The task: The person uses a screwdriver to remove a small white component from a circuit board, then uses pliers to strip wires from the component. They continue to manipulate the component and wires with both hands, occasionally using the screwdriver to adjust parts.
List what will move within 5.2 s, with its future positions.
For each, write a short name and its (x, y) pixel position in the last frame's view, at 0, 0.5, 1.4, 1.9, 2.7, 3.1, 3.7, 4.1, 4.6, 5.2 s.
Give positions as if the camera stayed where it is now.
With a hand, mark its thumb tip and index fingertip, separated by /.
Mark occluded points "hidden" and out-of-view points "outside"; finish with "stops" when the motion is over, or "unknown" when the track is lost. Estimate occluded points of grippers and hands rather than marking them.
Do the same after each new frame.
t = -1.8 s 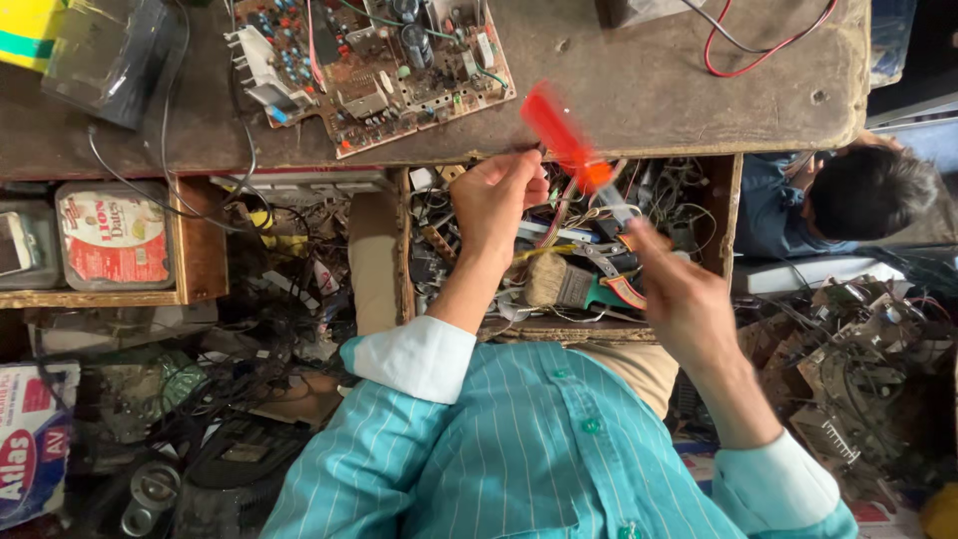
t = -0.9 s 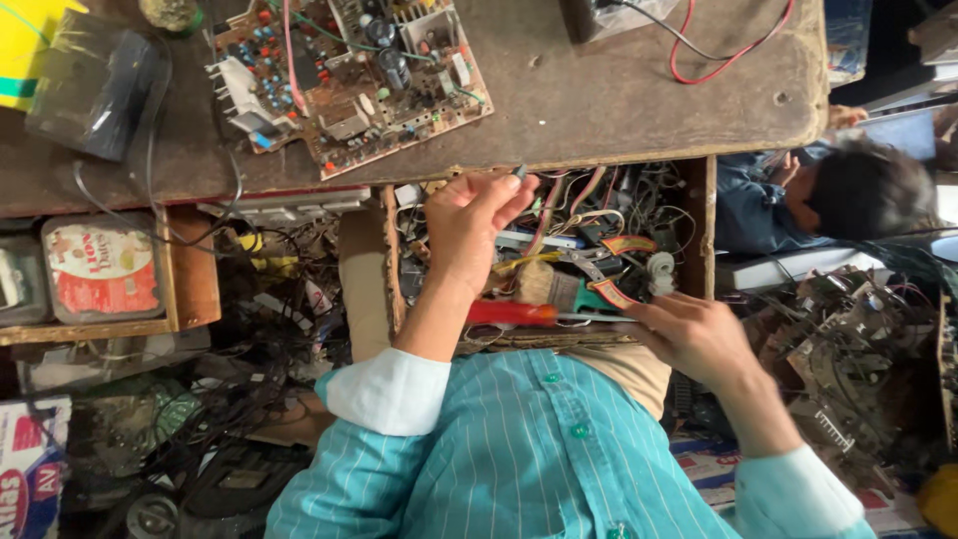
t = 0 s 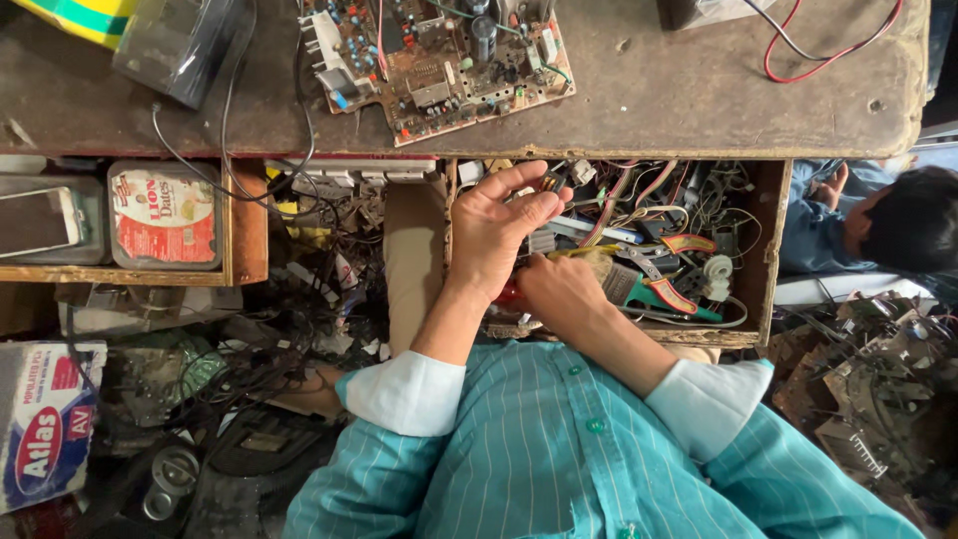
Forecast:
red-handled screwdriver: (510, 295) (707, 289) (771, 312) (727, 337) (698, 323) (691, 320) (690, 317) (697, 322) (692, 320) (720, 332)
small copper-wound coil component: (549, 183) (534, 170) (560, 184) (579, 177) (603, 169) (602, 169) (606, 170) (592, 167) (603, 172) (652, 181)
left hand: (549, 200)/(545, 169) (528, 180)/(527, 164) (550, 195)/(556, 179) (571, 180)/(576, 162) (592, 172)/(594, 160) (587, 168)/(591, 167) (597, 175)/(601, 160) (580, 163)/(588, 157) (588, 165)/(598, 167) (641, 190)/(636, 164)
right hand: (512, 304)/(540, 294) (688, 312)/(704, 271) (829, 461)/(807, 319) (762, 431)/(777, 363) (724, 399)/(738, 353) (716, 396)/(733, 350) (718, 397)/(734, 350) (724, 397)/(738, 351) (719, 400)/(733, 353) (750, 403)/(751, 360)

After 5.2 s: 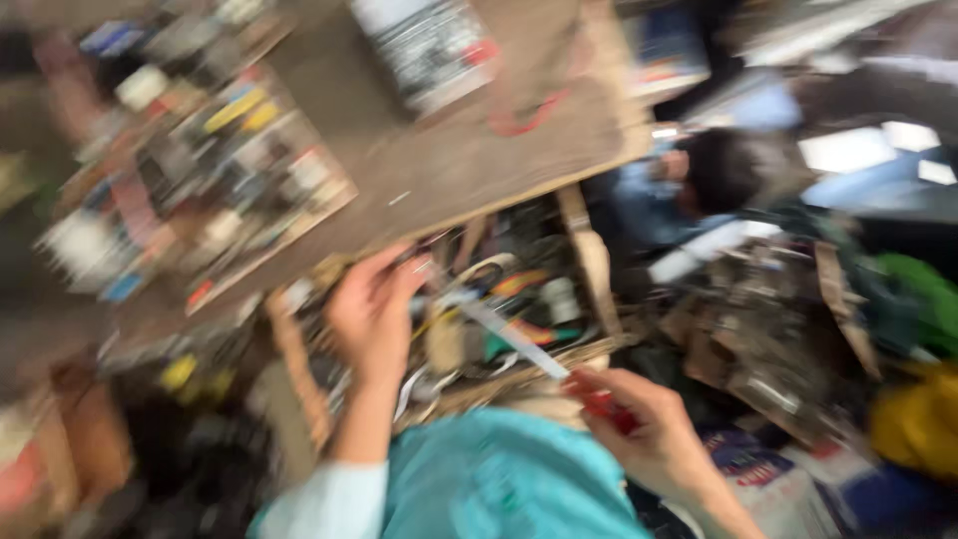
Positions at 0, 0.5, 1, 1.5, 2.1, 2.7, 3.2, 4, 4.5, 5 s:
red-handled screwdriver: (542, 359) (543, 359) (548, 381) (529, 386) (476, 396) (448, 398) (446, 391) (458, 392) stops
small copper-wound coil component: (421, 258) (419, 258) (420, 262) (396, 272) (362, 272) (347, 271) (343, 268) (338, 274) (347, 267) (352, 272)
left hand: (413, 269)/(401, 248) (412, 268)/(408, 252) (402, 266)/(393, 249) (381, 275)/(387, 266) (362, 286)/(356, 274) (343, 280)/(338, 272) (344, 282)/(334, 262) (335, 291)/(327, 278) (330, 270)/(363, 276) (338, 266)/(365, 286)
right hand: (590, 413)/(575, 374) (601, 403)/(573, 368) (593, 418)/(556, 398) (582, 421)/(544, 397) (523, 440)/(493, 408) (484, 446)/(460, 410) (482, 434)/(458, 401) (493, 433)/(472, 412) stops

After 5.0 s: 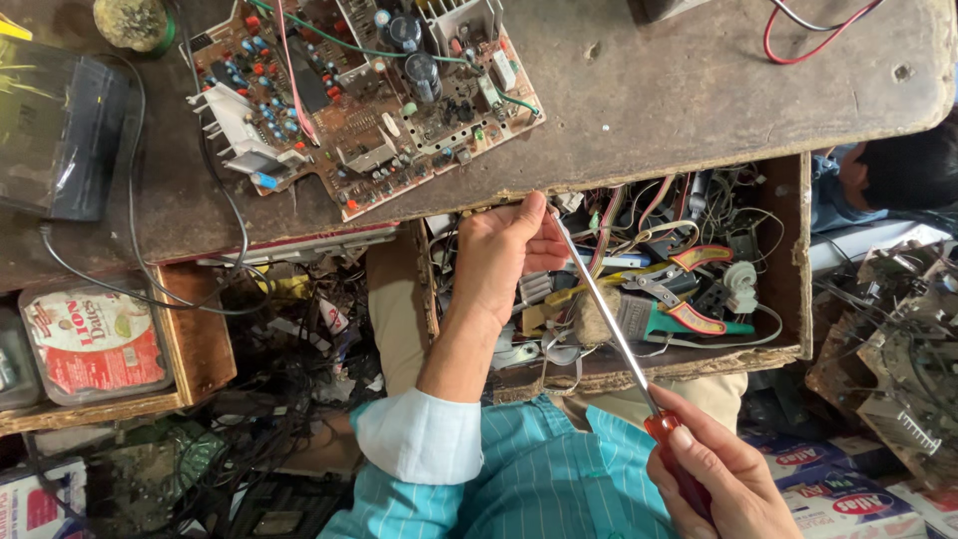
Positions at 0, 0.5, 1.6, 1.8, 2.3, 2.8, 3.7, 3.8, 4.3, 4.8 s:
red-handled screwdriver: (635, 370) (642, 372) (752, 367) (784, 365) (747, 391) (726, 393) (719, 385) (732, 391) (803, 474) outside
small copper-wound coil component: (546, 204) (546, 205) (528, 226) (537, 249) (528, 236) (541, 234) (535, 229) (537, 232) (565, 261) (588, 292)
left hand: (535, 194)/(554, 224) (537, 193)/(554, 224) (516, 226)/(545, 234) (521, 253)/(563, 249) (534, 252)/(538, 221) (530, 239)/(546, 215) (523, 228)/(528, 217) (522, 232)/(531, 220) (549, 266)/(557, 243) (577, 297)/(585, 270)
right hand: (675, 430)/(640, 391) (673, 436)/(659, 394) (778, 428)/(800, 350) (802, 431)/(840, 368) (773, 452)/(784, 411) (741, 444)/(751, 408) (726, 446)/(741, 399) (740, 445)/(758, 397) (715, 353)/(733, 310) (604, 316)/(605, 288)

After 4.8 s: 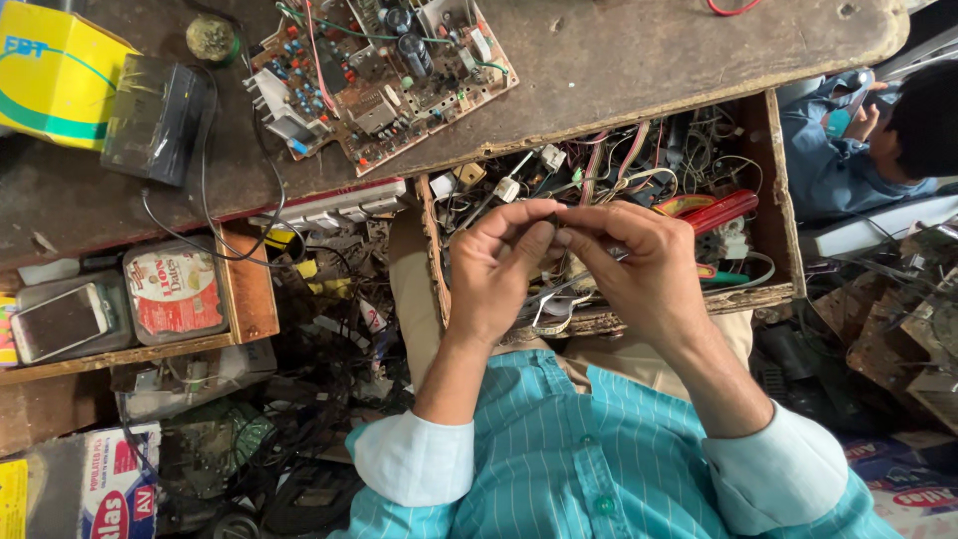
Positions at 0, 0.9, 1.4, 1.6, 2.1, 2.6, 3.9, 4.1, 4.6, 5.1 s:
small copper-wound coil component: (555, 222) (561, 226) (563, 228) (563, 232) (568, 236) (570, 234) (555, 237) (560, 239) (557, 244) (569, 259)
left hand: (548, 228)/(555, 208) (547, 229)/(544, 206) (551, 237)/(533, 203) (557, 242)/(545, 206) (559, 244)/(556, 219) (563, 258)/(558, 216) (548, 246)/(539, 230) (552, 248)/(543, 235) (548, 251)/(535, 208) (573, 270)/(569, 216)
right hand: (568, 238)/(566, 212) (576, 223)/(577, 221) (584, 234)/(585, 207) (573, 247)/(565, 213) (585, 239)/(581, 222) (589, 229)/(589, 220) (571, 245)/(559, 248) (571, 250)/(565, 251) (582, 260)/(576, 236) (588, 276)/(586, 243)

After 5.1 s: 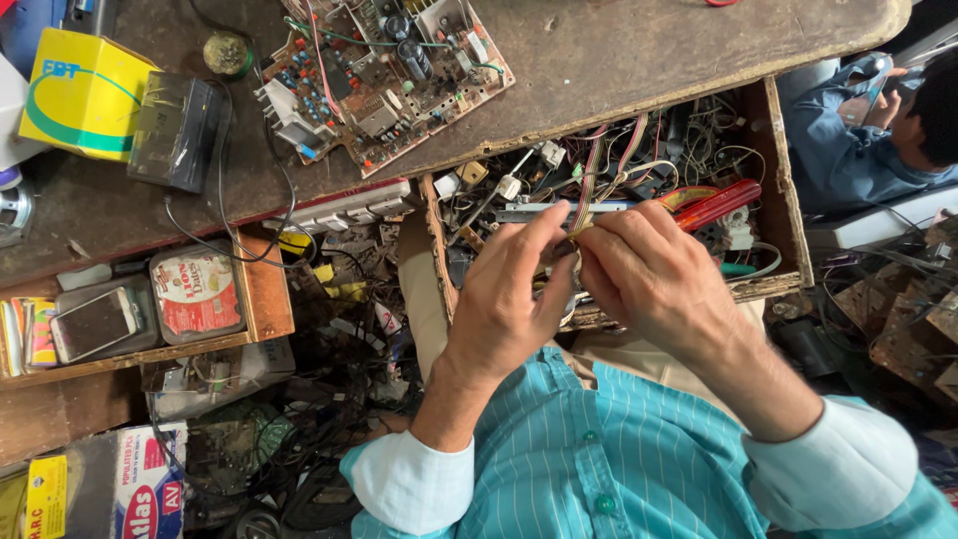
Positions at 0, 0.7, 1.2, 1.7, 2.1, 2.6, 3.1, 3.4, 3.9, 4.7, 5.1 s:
small copper-wound coil component: (564, 246) (547, 241) (554, 246) (538, 242) (544, 246) (559, 262) (550, 254) (551, 255) (563, 255) (569, 244) (567, 258)
left hand: (569, 257)/(559, 202) (540, 244)/(537, 216) (563, 258)/(534, 219) (540, 256)/(516, 215) (543, 256)/(531, 242) (562, 267)/(549, 254) (532, 250)/(536, 247) (537, 251)/(536, 247) (552, 261)/(543, 249) (564, 258)/(551, 244) (567, 269)/(551, 220)
right hand: (585, 262)/(580, 229) (607, 239)/(606, 234) (604, 239)/(605, 236) (615, 241)/(612, 236) (584, 314)/(576, 316) (620, 290)/(608, 301) (612, 277)/(600, 281) (627, 254)/(599, 236) (575, 272)/(574, 261) (583, 260)/(577, 243) (605, 282)/(577, 251)

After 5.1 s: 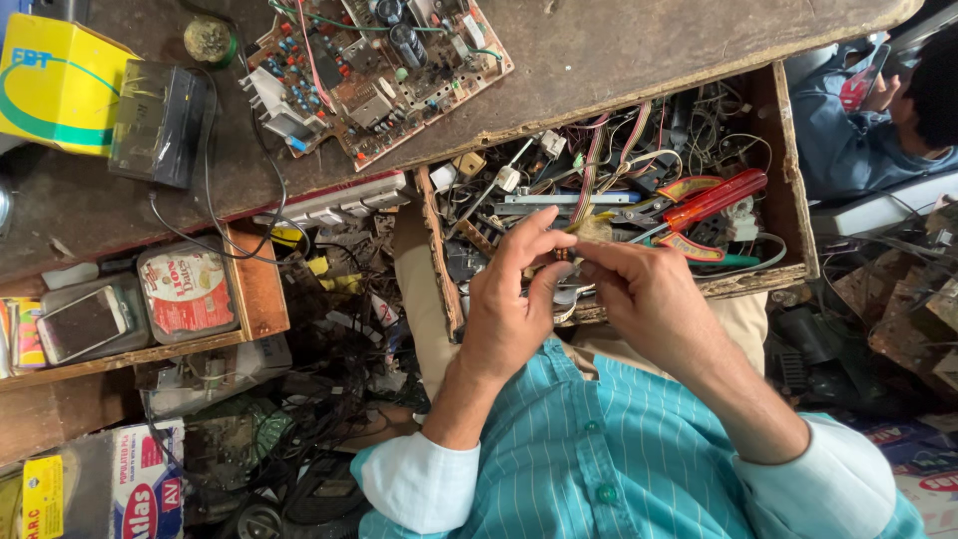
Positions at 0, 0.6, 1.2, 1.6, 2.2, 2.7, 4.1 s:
small copper-wound coil component: (563, 253) (545, 248) (544, 250) (542, 215) (570, 218) (501, 192) (562, 173)
left hand: (563, 265)/(547, 214) (555, 257)/(515, 254) (551, 259)/(515, 222) (534, 214)/(493, 203) (564, 225)/(534, 198) (498, 195)/(468, 180) (557, 184)/(530, 148)
right hand: (602, 276)/(573, 244) (605, 294)/(572, 279) (620, 245)/(604, 226) (603, 289)/(582, 273) (677, 139)/(662, 144) (703, 191)/(690, 195) (585, 215)/(575, 152)

